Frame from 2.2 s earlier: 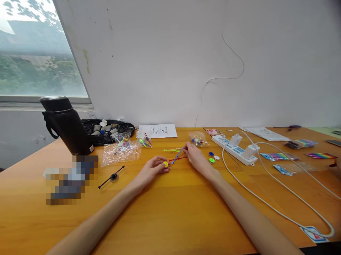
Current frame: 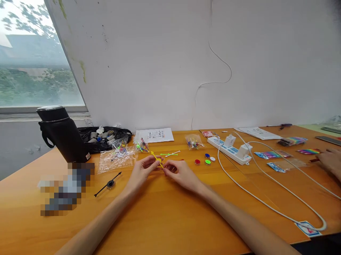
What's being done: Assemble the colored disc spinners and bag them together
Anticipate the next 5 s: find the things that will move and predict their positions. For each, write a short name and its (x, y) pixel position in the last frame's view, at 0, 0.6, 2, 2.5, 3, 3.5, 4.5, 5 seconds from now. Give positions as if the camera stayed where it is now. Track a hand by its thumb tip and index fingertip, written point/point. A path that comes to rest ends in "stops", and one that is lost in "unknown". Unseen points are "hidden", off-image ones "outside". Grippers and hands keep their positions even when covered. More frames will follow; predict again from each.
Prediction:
yellow disc: (158, 161) (157, 158) hidden hidden (107, 179) stops
yellow pointer stick: (158, 160) (156, 159) (106, 180) stops
red disc: (197, 161) (197, 161) (197, 161) (197, 161) (190, 160) (181, 158) (165, 165) (159, 159)
left hand: (161, 161)/(162, 157) (157, 159)/(160, 156) (111, 179)/(112, 175) (120, 160)/(116, 165) (155, 172)/(153, 171) (171, 170)/(170, 164) (167, 165)/(166, 163) (159, 158)/(159, 156)
right hand: (164, 169)/(163, 171) (168, 168)/(170, 178) (168, 169)/(172, 178) (170, 171)/(168, 176) (197, 156)/(195, 155) (181, 161)/(178, 158) (176, 158)/(177, 159) (172, 162)/(172, 163)

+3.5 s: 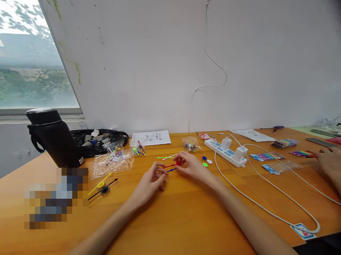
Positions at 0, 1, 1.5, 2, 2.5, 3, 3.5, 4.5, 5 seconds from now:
red disc: (178, 162) (162, 170) (155, 163) (159, 164) (161, 164) (161, 164) (161, 165) (159, 164) (163, 166)
red pointer stick: (170, 166) (171, 160) (167, 165) (165, 161) (161, 161) (160, 162) (160, 163) (157, 162) (161, 166)
left hand: (168, 175)/(166, 169) (163, 170)/(163, 167) (156, 162)/(155, 159) (160, 166)/(161, 161) (162, 167)/(164, 160) (164, 168)/(165, 161) (163, 168)/(165, 163) (159, 164)/(161, 160) (164, 169)/(164, 164)
right hand: (178, 165)/(175, 162) (173, 161)/(174, 163) (169, 165)/(169, 167) (168, 161)/(167, 161) (166, 166)/(165, 165) (165, 165)/(165, 165) (165, 167)/(164, 160) (166, 164)/(164, 165) (169, 159)/(170, 167)

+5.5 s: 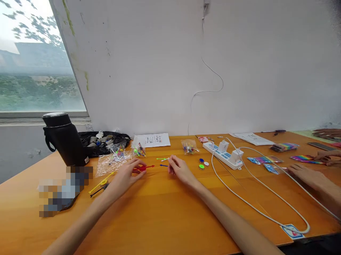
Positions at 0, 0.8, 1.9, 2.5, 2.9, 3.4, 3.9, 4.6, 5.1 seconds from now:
red disc: (143, 168) (121, 170) stops
red pointer stick: (144, 167) (123, 170) stops
green disc: (201, 166) (201, 166) hidden (169, 164) (158, 174) stops
green pointer stick: (163, 159) (163, 159) (163, 159) (163, 159) (163, 159) (161, 159) (162, 155) (167, 156) (167, 166)
white pointer stick: (166, 159) (166, 159) (166, 159) (166, 159) (166, 159) (165, 162) (165, 163) (171, 171) (171, 171)
left hand: (146, 170)/(147, 169) (125, 172)/(126, 169) (149, 183)/(147, 182) (159, 177)/(159, 169) (160, 176)/(162, 171) (161, 177)/(162, 173) (161, 178)/(162, 174) (161, 175)/(162, 171) (160, 172)/(163, 171)
right hand: (168, 158)/(170, 168) (171, 158)/(171, 171) (198, 166)/(198, 167) (169, 166)/(165, 163) (161, 174)/(157, 172) (165, 157)/(164, 158) (163, 156)/(162, 155) (166, 158)/(168, 157) (166, 168)/(168, 167)

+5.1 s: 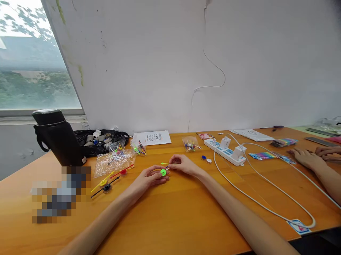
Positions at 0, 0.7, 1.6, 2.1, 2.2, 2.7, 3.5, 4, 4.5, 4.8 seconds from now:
green disc: (163, 172) (153, 160) (157, 163) (156, 162) (155, 162) (155, 163) (157, 164) (152, 160) (154, 164) (138, 176)
green pointer stick: (169, 164) (162, 157) (156, 162) (154, 162) (153, 161) (153, 162) (157, 165) (151, 161) (153, 165) (137, 179)
left hand: (164, 171)/(166, 170) (154, 162)/(155, 156) (159, 166)/(161, 161) (157, 164)/(158, 161) (156, 163)/(157, 160) (156, 163)/(157, 160) (157, 165)/(159, 162) (152, 159)/(153, 158) (155, 163)/(155, 161) (140, 177)/(141, 174)
right hand: (168, 166)/(170, 165) (165, 160)/(164, 157) (160, 164)/(161, 164) (159, 165)/(158, 169) (159, 165)/(159, 171) (158, 167)/(158, 172) (156, 172)/(157, 180) (162, 167)/(160, 172) stops

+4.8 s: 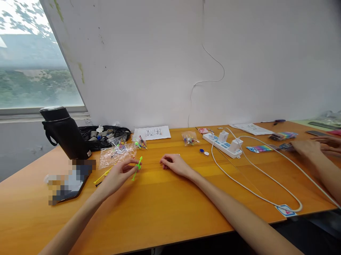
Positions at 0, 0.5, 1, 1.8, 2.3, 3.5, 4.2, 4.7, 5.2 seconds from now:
green disc: (139, 166) (126, 163) hidden hidden (129, 167) stops
green pointer stick: (137, 169) (125, 165) (131, 164) (129, 166) stops
blue disc: (202, 151) (202, 151) (202, 151) hidden hidden (156, 159) stops
blue pointer stick: (171, 156) (171, 156) (171, 156) (171, 156) (171, 156) (168, 155) (171, 151) (169, 145) (165, 146)
left hand: (140, 167)/(141, 165) (131, 165)/(129, 163) (132, 167)/(130, 169) (152, 155)/(145, 164) (159, 158)/(160, 164) (158, 158)/(157, 156) (157, 157)/(158, 156) (156, 156)/(158, 153) (156, 156)/(158, 153)
right hand: (162, 160)/(161, 165) (162, 160)/(161, 165) (162, 160)/(161, 165) (184, 146)/(186, 153) (201, 152)/(197, 150) (177, 154)/(175, 155) (180, 150)/(179, 153) (171, 148)/(173, 147) (174, 144)/(176, 146)

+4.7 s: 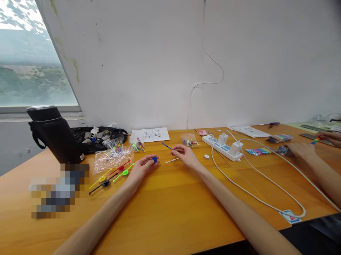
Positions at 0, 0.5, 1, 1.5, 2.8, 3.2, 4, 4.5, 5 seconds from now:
blue disc: (155, 159) (155, 159) (156, 158) (156, 159) (156, 158) (157, 157) (154, 158) (155, 157) (131, 156)
blue pointer stick: (169, 148) (165, 149) (157, 155) (156, 157) (156, 160) (157, 160) (154, 159) (156, 158) (131, 155)
left hand: (155, 159)/(157, 156) (155, 159)/(157, 156) (156, 161)/(157, 155) (157, 161)/(159, 155) (160, 162)/(160, 153) (160, 160)/(161, 153) (159, 160)/(159, 154) (156, 158)/(155, 156) (130, 159)/(128, 156)
right hand: (172, 151)/(172, 150) (175, 147)/(175, 149) (169, 154)/(169, 156) (167, 156)/(167, 158) (166, 159)/(165, 159) (166, 160)/(164, 159) (166, 162)/(163, 161) (161, 172)/(158, 171) (165, 168)/(161, 168)

